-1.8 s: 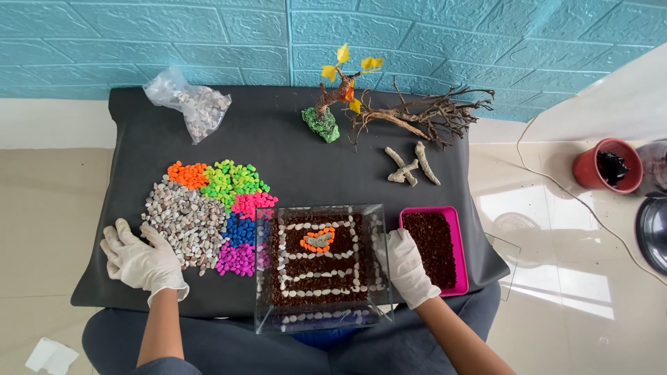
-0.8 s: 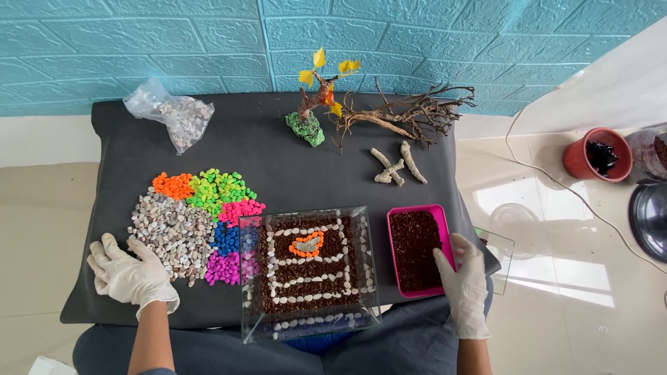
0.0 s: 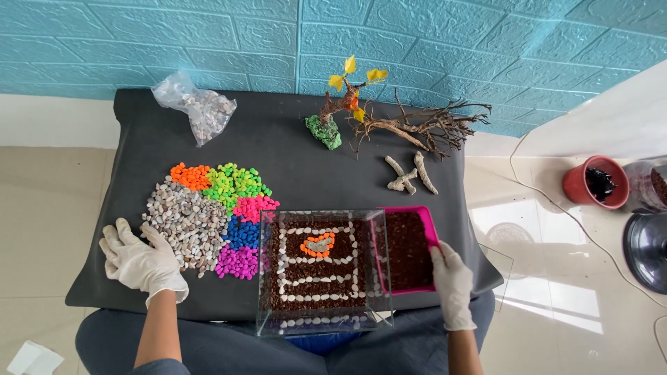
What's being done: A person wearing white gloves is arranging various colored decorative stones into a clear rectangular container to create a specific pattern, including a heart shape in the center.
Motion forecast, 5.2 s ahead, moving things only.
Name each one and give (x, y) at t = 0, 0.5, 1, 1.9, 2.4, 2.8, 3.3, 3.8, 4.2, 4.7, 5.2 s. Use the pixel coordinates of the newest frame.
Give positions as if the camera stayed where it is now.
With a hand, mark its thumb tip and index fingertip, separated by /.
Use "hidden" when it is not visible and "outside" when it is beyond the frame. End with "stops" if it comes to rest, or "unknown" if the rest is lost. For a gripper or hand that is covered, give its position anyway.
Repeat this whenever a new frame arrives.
right hand: (435, 252)/(441, 244) (397, 261)/(399, 238) (404, 270)/(405, 253) (406, 282)/(404, 263) (409, 282)/(411, 263) (409, 275)/(409, 265) (406, 274)/(407, 265) (406, 279)/(408, 270) (419, 269)/(416, 263) (333, 294)/(332, 295) (346, 299)/(347, 296)

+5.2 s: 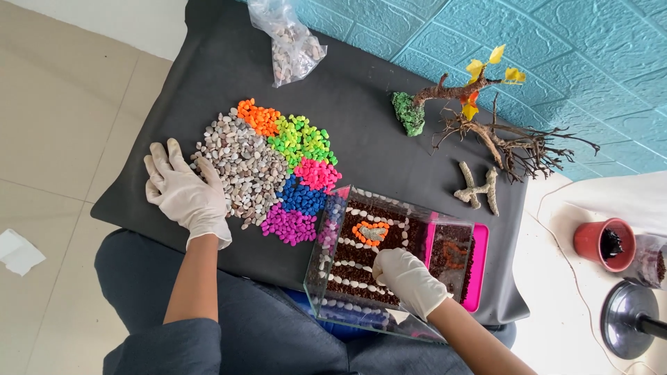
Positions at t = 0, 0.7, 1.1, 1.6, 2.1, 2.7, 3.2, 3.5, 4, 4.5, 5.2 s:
right hand: (379, 286)/(381, 283) (375, 280)/(376, 274) (365, 273)/(355, 270) (353, 272)/(348, 273) (349, 285)/(337, 286) (349, 276)/(355, 272) (374, 269)/(373, 264) (481, 282)/(476, 269) (450, 283)/(452, 273) (447, 290)/(449, 276) (457, 288)/(455, 280)

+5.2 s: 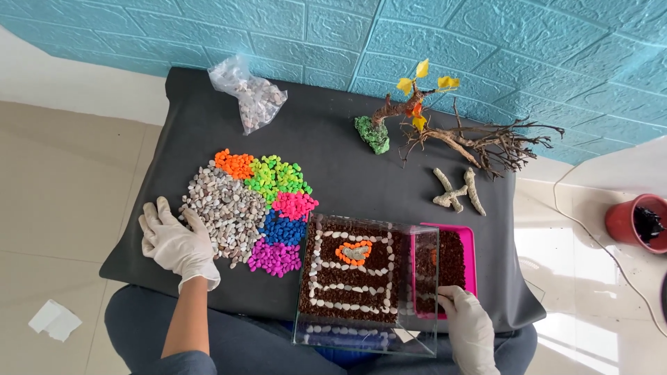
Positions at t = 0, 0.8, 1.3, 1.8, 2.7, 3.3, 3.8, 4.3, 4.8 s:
right hand: (443, 303)/(442, 295) (447, 301)/(444, 290) (440, 305)/(439, 298) (440, 305)/(440, 298) (442, 301)/(441, 292) (411, 308)/(402, 300) (325, 297)/(326, 293) (332, 299)/(331, 299) (345, 306)/(337, 293)

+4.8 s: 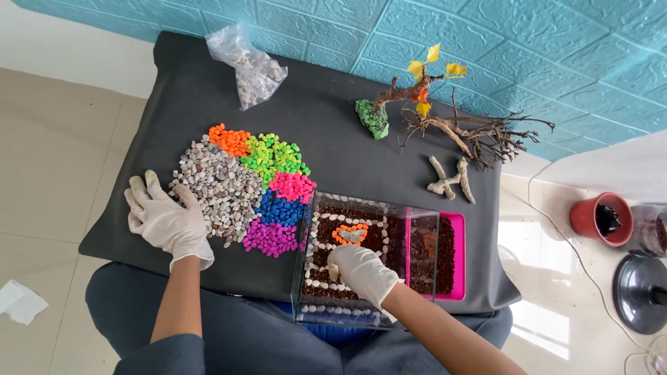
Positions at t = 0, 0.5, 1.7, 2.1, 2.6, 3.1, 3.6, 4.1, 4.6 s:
right hand: (346, 283)/(336, 272) (366, 281)/(349, 276) (432, 282)/(435, 270) (433, 282)/(433, 274) (439, 280)/(439, 274) (440, 275)/(439, 265) (436, 275)/(437, 267) (438, 267)/(438, 257) (433, 272)/(436, 259)

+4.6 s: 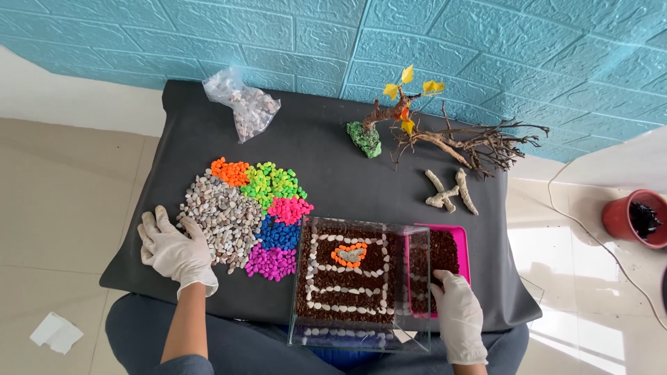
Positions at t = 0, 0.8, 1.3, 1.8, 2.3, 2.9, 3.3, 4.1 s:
right hand: (434, 290)/(437, 275) (434, 286)/(436, 278) (432, 293)/(435, 279) (433, 293)/(434, 281) (454, 286)/(452, 278) (338, 313)/(332, 314) (316, 315)/(314, 314) (312, 316)/(315, 314)

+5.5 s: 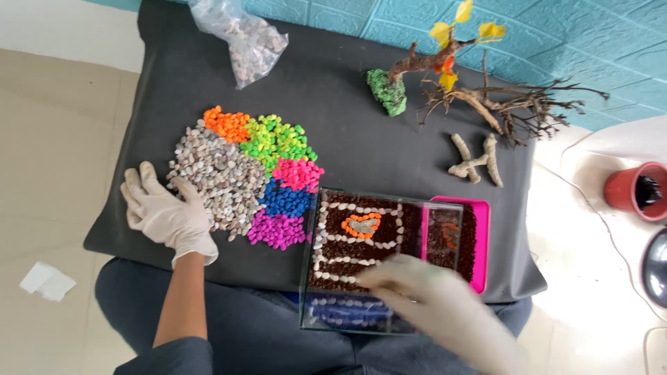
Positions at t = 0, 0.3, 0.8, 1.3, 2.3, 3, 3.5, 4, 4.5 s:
pink plastic tray of brown soil: (455, 244) (455, 244) (455, 244) (446, 242) (450, 237) (445, 239) (470, 236) (469, 244) (468, 241)
left hand: (178, 179)/(146, 166) (176, 177)/(145, 165) (176, 171)/(148, 159) (171, 172)/(144, 159) (167, 168)/(140, 154) (167, 170)/(142, 157) (164, 166)/(136, 151) (165, 167)/(140, 156) (165, 166)/(142, 155)
right hand: (381, 295)/(361, 279) (506, 288)/(494, 277) (466, 274)/(449, 257) (483, 250)/(482, 249) (480, 252)/(482, 238) (476, 256)/(478, 235) (504, 258)/(492, 238) (504, 265)/(499, 248) (500, 261)/(493, 245)

